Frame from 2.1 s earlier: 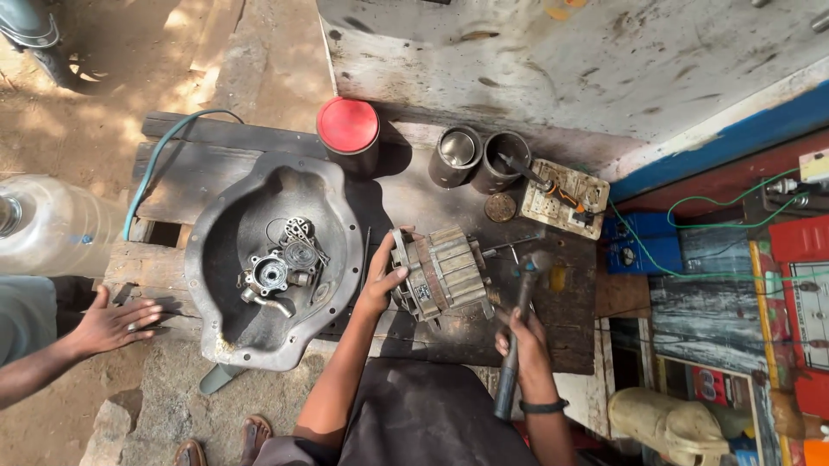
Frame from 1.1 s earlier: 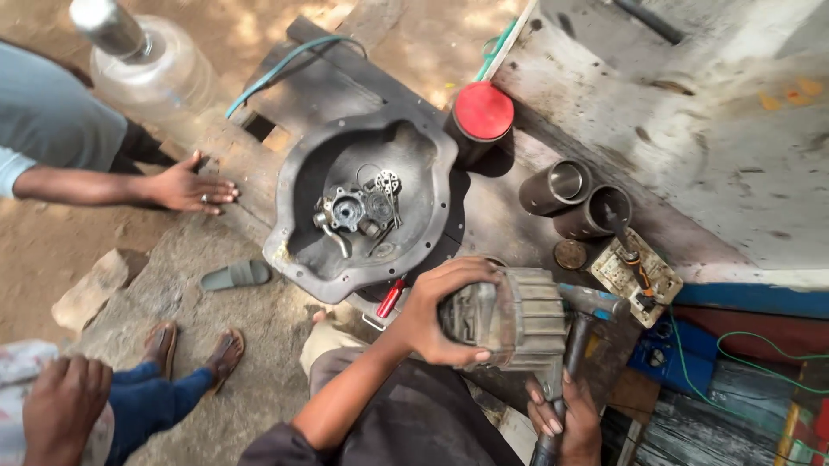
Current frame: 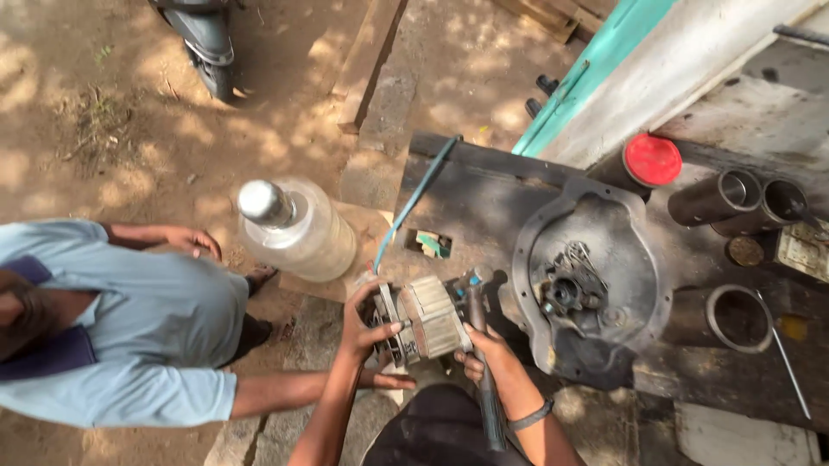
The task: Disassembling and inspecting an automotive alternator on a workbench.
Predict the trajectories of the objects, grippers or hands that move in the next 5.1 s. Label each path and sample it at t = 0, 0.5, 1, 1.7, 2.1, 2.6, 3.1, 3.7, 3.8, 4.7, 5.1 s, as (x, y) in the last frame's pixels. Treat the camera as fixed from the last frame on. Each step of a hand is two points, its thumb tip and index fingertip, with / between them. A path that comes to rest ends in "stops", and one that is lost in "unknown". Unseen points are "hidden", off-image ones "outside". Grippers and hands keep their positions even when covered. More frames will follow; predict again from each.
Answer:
alternator with ribbed metal housing: (422, 321) (404, 296) (418, 290) (412, 287) (411, 287) (413, 284) (412, 281) (416, 282) (414, 282) (406, 278) (416, 277)
hammer with blue-marked head: (478, 324) (452, 316) (442, 339) (455, 341) (474, 352) (441, 381) (397, 366) (392, 343) (404, 352) (379, 336) (383, 336)
left hand: (395, 326)/(388, 282) (380, 289)/(386, 259) (378, 301)/(419, 260) (373, 293)/(410, 258) (378, 292)/(411, 259) (379, 289)/(410, 258) (389, 288)/(412, 249) (402, 291)/(389, 255) (401, 291)/(389, 255) (397, 245)/(404, 233) (407, 245)/(407, 238)
right hand: (469, 326)/(460, 323) (439, 318)/(435, 320) (437, 332)/(436, 330) (440, 342)/(444, 348) (450, 367)/(467, 364) (419, 384)/(437, 384) (392, 376)/(410, 370) (382, 362)/(401, 351) (392, 369)/(410, 359) (373, 351)/(391, 339) (384, 355)/(401, 340)

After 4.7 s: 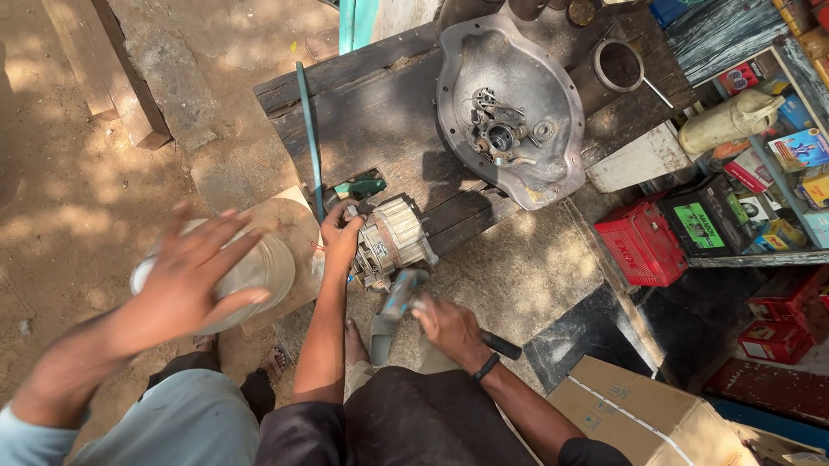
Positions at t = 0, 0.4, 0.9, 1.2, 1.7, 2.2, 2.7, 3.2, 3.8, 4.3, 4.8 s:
alternator with ribbed metal housing: (391, 238) (398, 231) (401, 229) (402, 228) (412, 230) (415, 232) (410, 232) (405, 234) (408, 229) (396, 222) (400, 233)
hammer with blue-marked head: (412, 300) (414, 298) (413, 304) (430, 286) (452, 297) (455, 299) (446, 300) (450, 295) (437, 295) (403, 303) (417, 310)
left hand: (362, 217)/(357, 202) (370, 211)/(363, 205) (384, 217)/(345, 208) (378, 218)/(349, 211) (363, 212)/(382, 205) (407, 242)/(400, 215) (394, 221)/(353, 204) (388, 222)/(351, 210) (388, 218)/(351, 202) (384, 216)/(344, 197) (391, 226)/(351, 204)
right hand: (418, 316)/(423, 294) (427, 311)/(429, 289) (427, 320)/(429, 295) (441, 301)/(442, 285) (454, 291)/(448, 309) (463, 286)/(452, 306) (446, 291)/(438, 311) (449, 288)/(438, 307) (432, 285)/(424, 307) (409, 297)/(411, 319) (422, 297)/(414, 320)

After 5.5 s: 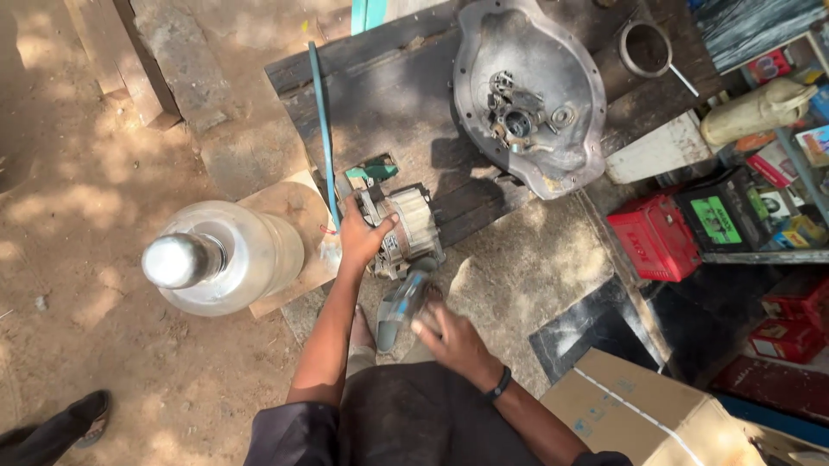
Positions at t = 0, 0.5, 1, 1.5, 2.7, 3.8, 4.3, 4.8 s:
alternator with ribbed metal housing: (405, 228) (401, 222) (406, 227) (401, 215) (412, 225) (403, 214) (406, 215) (419, 218)
hammer with blue-marked head: (414, 302) (436, 287) (433, 302) (419, 296) (417, 322) (493, 299) (490, 328) (489, 315)
left hand: (394, 216)/(360, 191) (389, 215)/(347, 192) (390, 211)/(350, 186) (387, 210)/(352, 193) (398, 212)/(362, 188) (411, 268)/(412, 253) (426, 270)/(414, 257) (427, 275)/(428, 258)
right hand: (420, 327)/(426, 308) (443, 304)/(451, 290) (447, 320)/(449, 302) (445, 315)/(441, 296) (437, 319)/(432, 298) (484, 305)/(485, 306) (482, 335)/(483, 345) (480, 324)/(480, 333)

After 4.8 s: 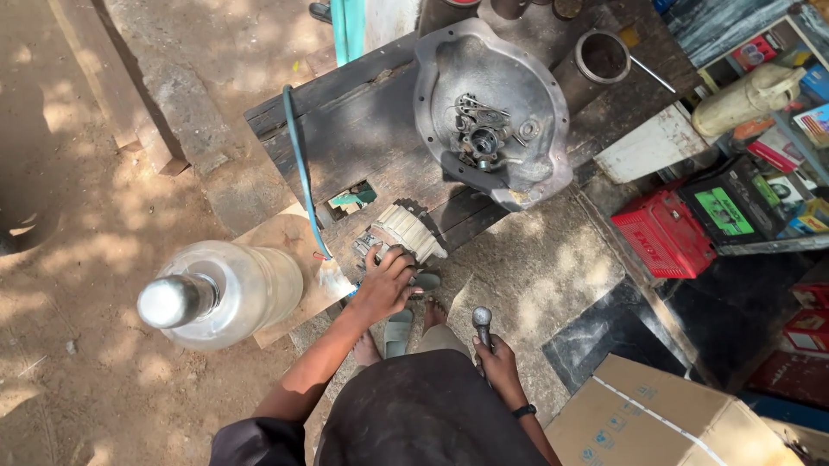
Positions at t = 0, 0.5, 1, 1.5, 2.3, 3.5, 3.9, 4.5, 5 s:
alternator with ribbed metal housing: (400, 239) (409, 236) (407, 243) (403, 238) (401, 241) (389, 240) (378, 240) stops
hammer with blue-marked head: (483, 329) (450, 329) (485, 281) (451, 307) (421, 363) (447, 272) (431, 267) (384, 248) (382, 264)
left hand: (412, 295)/(412, 278) (422, 275)/(399, 234) (417, 287)/(393, 228) (413, 283)/(381, 226) (403, 289)/(382, 226) (396, 285)/(374, 230) (402, 260)/(334, 256) (407, 272)/(340, 259) (409, 266)/(345, 253)
right hand: (474, 339)/(476, 348) (452, 343)/(461, 342) (486, 292)/(493, 285) (460, 315)/(464, 300) (438, 356)/(438, 341) (456, 281)/(457, 266) (436, 285)/(448, 280) (394, 270)/(406, 255) (403, 266)/(412, 252)

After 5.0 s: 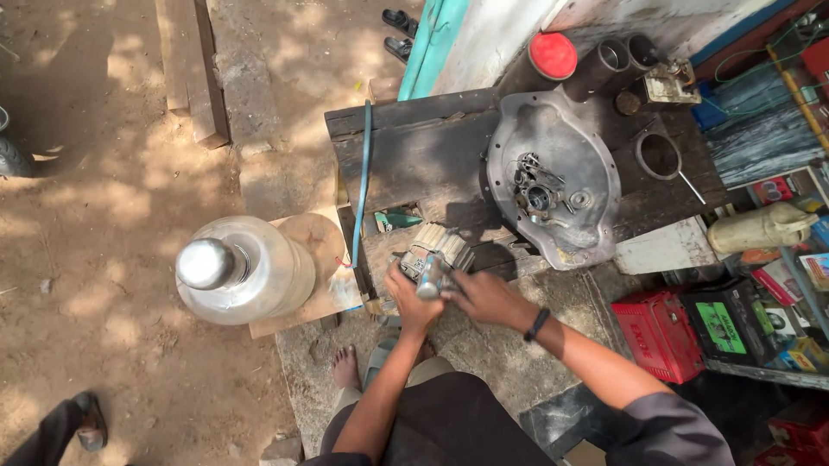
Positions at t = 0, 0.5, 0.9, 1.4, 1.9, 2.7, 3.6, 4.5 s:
alternator with ribbed metal housing: (434, 254) (453, 246) (460, 240) (495, 232) (491, 216) (456, 234) (463, 259) (432, 275)
hammer with blue-marked head: (434, 278) (532, 292) (536, 322) (525, 280) (515, 279) (512, 304) (524, 302) (465, 251)
left hand: (456, 288)/(400, 258) (451, 259)/(406, 229) (463, 237)/(430, 205) (488, 270)/(496, 208) (508, 246)/(486, 188) (462, 215)/(438, 210) (448, 320)/(482, 296) (419, 313)/(392, 255)
right hand: (455, 286)/(464, 275) (536, 308)/(533, 310) (538, 326)/(532, 337) (528, 291)/(520, 302) (515, 289)/(508, 296) (513, 311)/(509, 322) (523, 313)/(521, 324) (453, 269)/(474, 272)

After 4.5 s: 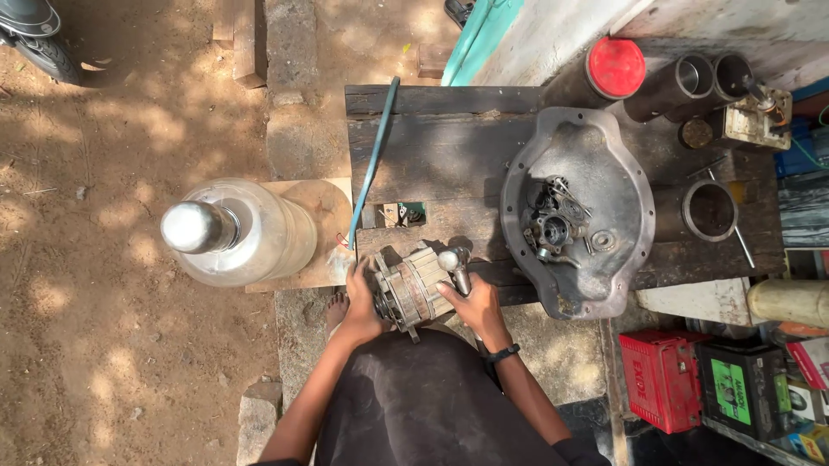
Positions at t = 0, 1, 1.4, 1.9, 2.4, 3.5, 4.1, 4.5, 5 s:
alternator with ribbed metal housing: (414, 289) (451, 276) (442, 278) (452, 277) (450, 268) (440, 264) stops
alternator front cover with rotor: hidden hidden hidden hidden hidden hidden (406, 247) (390, 296) (358, 324)
hammer with blue-marked head: (456, 269) (499, 293) (492, 302) (508, 294) (523, 303) (507, 323) (495, 335) (505, 333) (473, 262)
left hand: (392, 325)/(376, 259) (466, 298)/(456, 232) (482, 292)/(443, 223) (480, 288)/(456, 222) (478, 298)/(472, 216) (479, 274)/(476, 192) (415, 237)/(397, 170) (329, 267)/(371, 249) (310, 290)/(357, 284)
right hand: (438, 287)/(461, 293) (479, 303)/(494, 306) (478, 313)/(488, 318) (503, 304)/(496, 323) (506, 312)/(497, 323) (505, 328)/(493, 346) (496, 344)/(489, 364) (506, 345)/(496, 359) (466, 279)/(472, 278)

